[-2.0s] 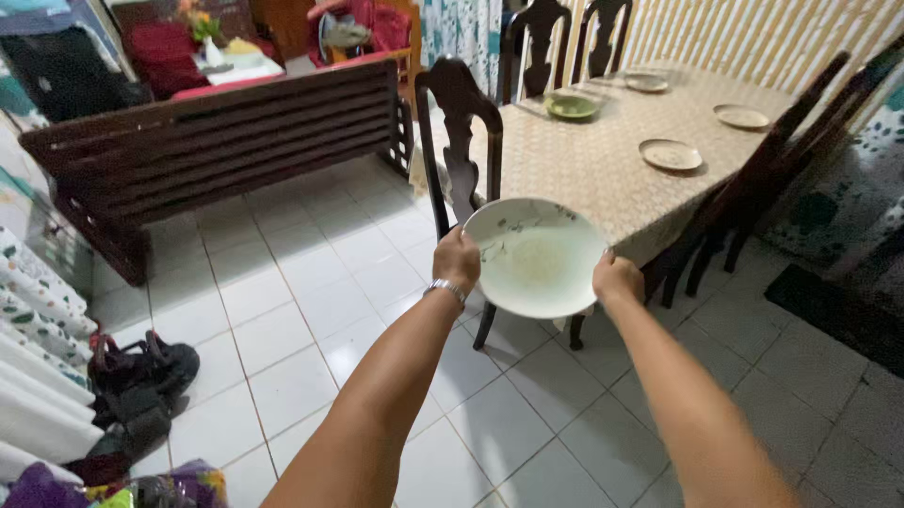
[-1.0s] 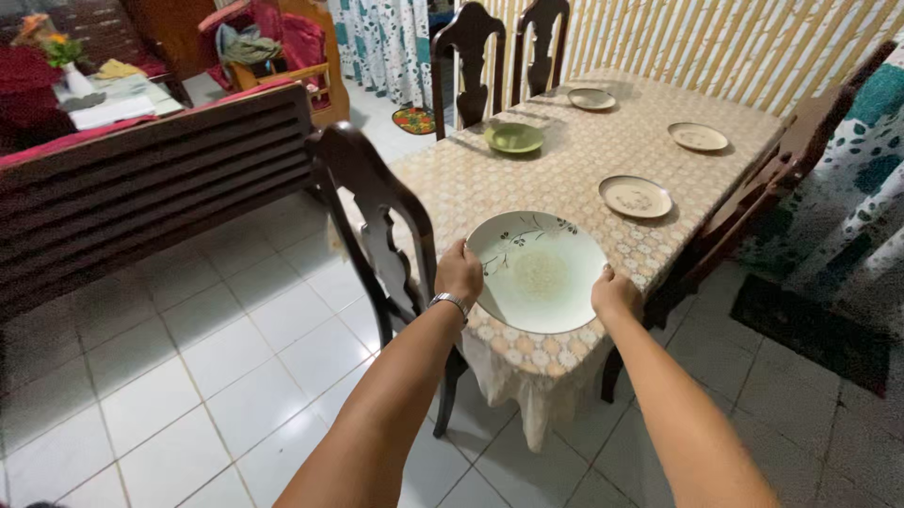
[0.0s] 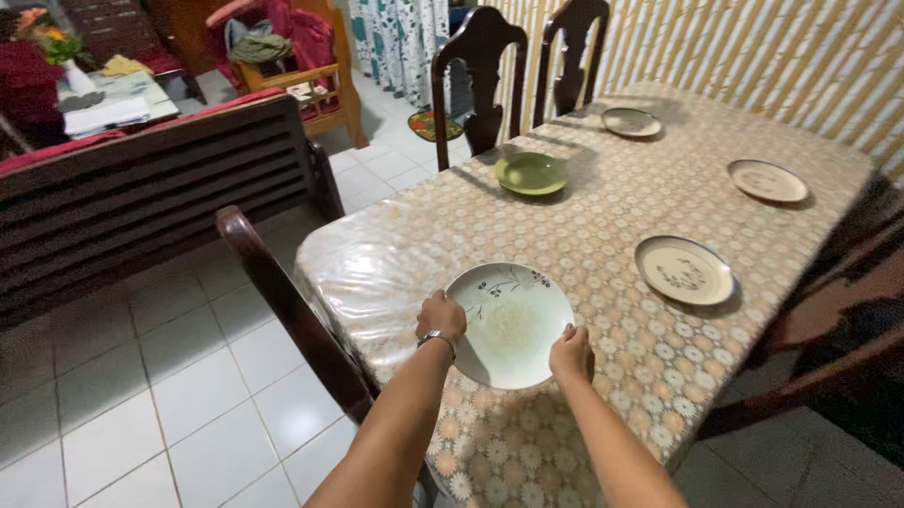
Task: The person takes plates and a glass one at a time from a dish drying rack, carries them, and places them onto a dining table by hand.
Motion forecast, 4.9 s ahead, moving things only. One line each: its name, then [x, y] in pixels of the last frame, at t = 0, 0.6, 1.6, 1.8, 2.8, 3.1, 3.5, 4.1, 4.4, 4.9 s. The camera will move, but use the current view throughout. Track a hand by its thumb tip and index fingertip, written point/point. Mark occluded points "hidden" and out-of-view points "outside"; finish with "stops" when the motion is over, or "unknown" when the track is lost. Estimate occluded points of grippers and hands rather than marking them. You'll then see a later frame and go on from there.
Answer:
white plate with dark branch pattern: [507, 325] [455, 329] [457, 320] [449, 320] [449, 320] [449, 320] hidden hidden hidden hidden
left hand: [447, 295]/[447, 294] [424, 301]/[412, 296] [425, 288]/[409, 277] [441, 280]/[422, 263] [674, 293]/[680, 247] [800, 401]/[823, 341] outside unknown
right hand: [568, 324]/[570, 335] [499, 346]/[498, 361] [500, 326]/[506, 338] [507, 319]/[518, 322] [729, 346]/[784, 330] [866, 499]/outside unknown

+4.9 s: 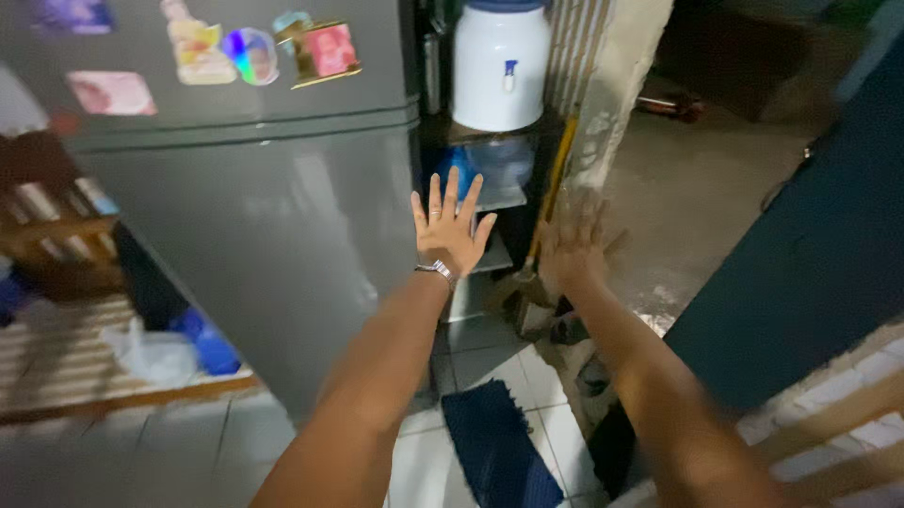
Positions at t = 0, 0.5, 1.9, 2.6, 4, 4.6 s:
left hand: [491, 216]/[476, 176] [590, 157]/[588, 119] [728, 78]/[725, 49] [737, 63]/[730, 41] [827, 34]/[825, 17] [851, 22]/[848, 8]
right hand: [542, 226]/[564, 191] [632, 172]/[658, 146] [735, 89]/[757, 66] [745, 63]/[759, 49] [842, 36]/[862, 26] [861, 26]/[879, 15]

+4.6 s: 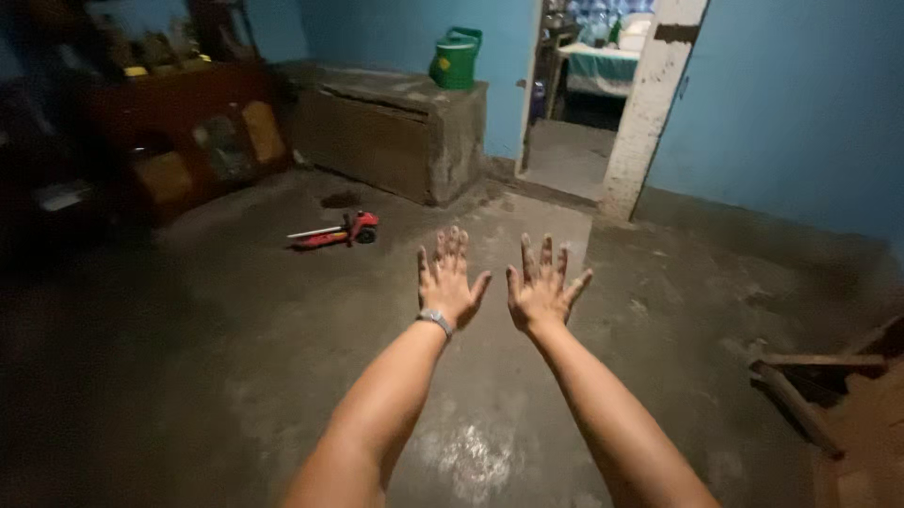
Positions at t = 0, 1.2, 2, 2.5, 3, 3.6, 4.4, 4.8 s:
left hand: [486, 277]/[459, 237] [560, 125]/[549, 102] [598, 82]/[592, 63] [581, 75]/[571, 61] [573, 55]/[568, 42] [586, 42]/[581, 31] [578, 40]/[575, 30] [590, 40]/[587, 32]
right hand: [509, 275]/[527, 242] [574, 125]/[584, 106] [610, 78]/[618, 63] [588, 74]/[591, 62] [587, 56]/[591, 45] [596, 42]/[599, 33] [586, 41]/[590, 32] [596, 39]/[601, 31]

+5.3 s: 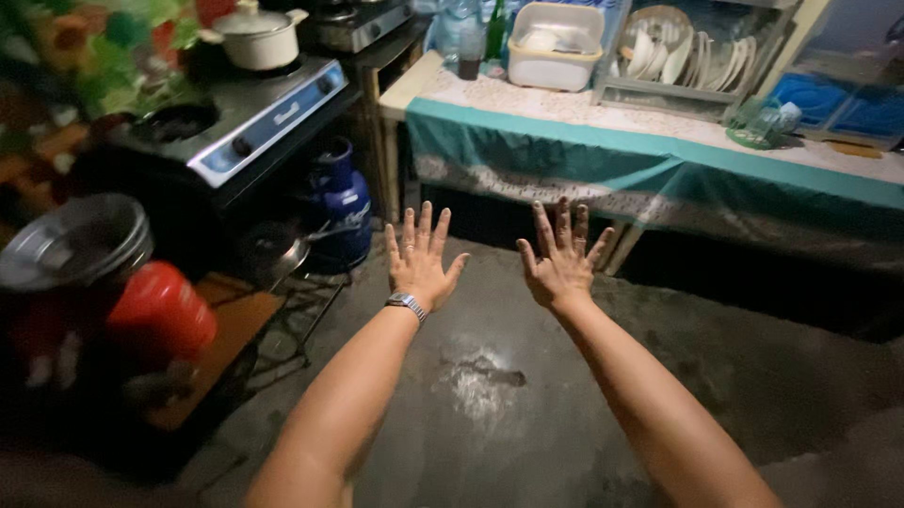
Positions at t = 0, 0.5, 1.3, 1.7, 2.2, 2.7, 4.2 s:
left hand: [465, 258]/[445, 210] [506, 129]/[493, 87] [591, 59]/[585, 30] [608, 23]/outside [633, 7]/outside outside outside
right hand: [522, 244]/[540, 204] [551, 128]/[570, 95] [625, 58]/[641, 33] [636, 27]/[653, 0] [654, 9]/outside outside outside

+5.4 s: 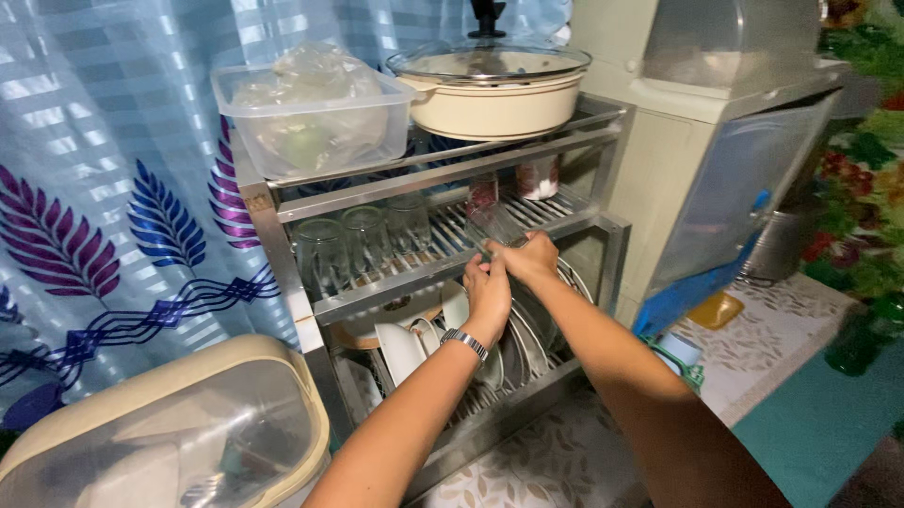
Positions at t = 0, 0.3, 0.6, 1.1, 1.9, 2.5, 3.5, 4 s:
clear drinking glass: [493, 230] [548, 236] [711, 272] outside hidden hidden hidden hidden
left hand: [497, 255]/[479, 257] [539, 250]/[527, 256] [716, 292]/[657, 272] outside unknown
right hand: [488, 246]/[525, 239] [538, 253]/[556, 250] [678, 285]/[698, 274] outside unknown

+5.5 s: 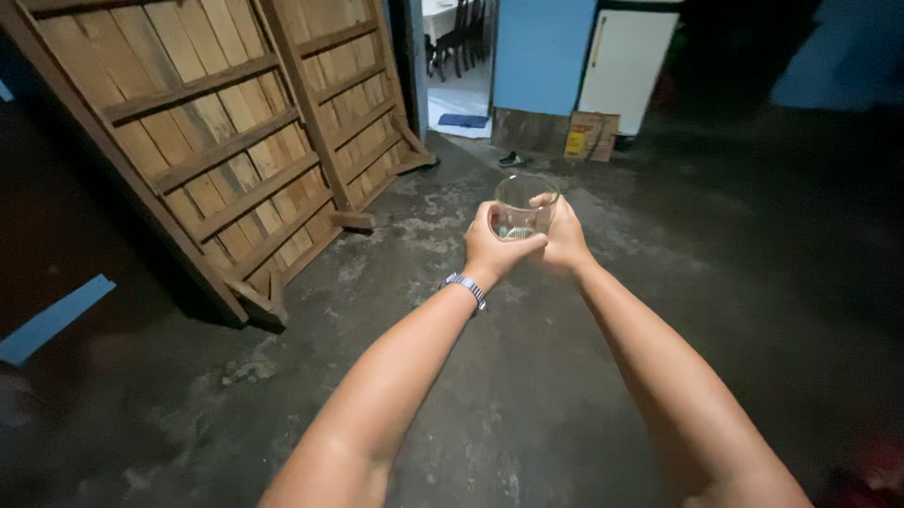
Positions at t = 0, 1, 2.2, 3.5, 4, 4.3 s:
clear drinking glass: [524, 207] [485, 71] [483, 12] [472, 2] outside outside
left hand: [540, 237]/[505, 211] [497, 77]/[464, 60] [489, 23]/[471, 7] [475, 8]/outside [473, 2]/outside outside
right hand: [517, 241]/[537, 203] [479, 90]/[490, 69] [479, 21]/[485, 11] [468, 10]/outside [466, 8]/outside outside

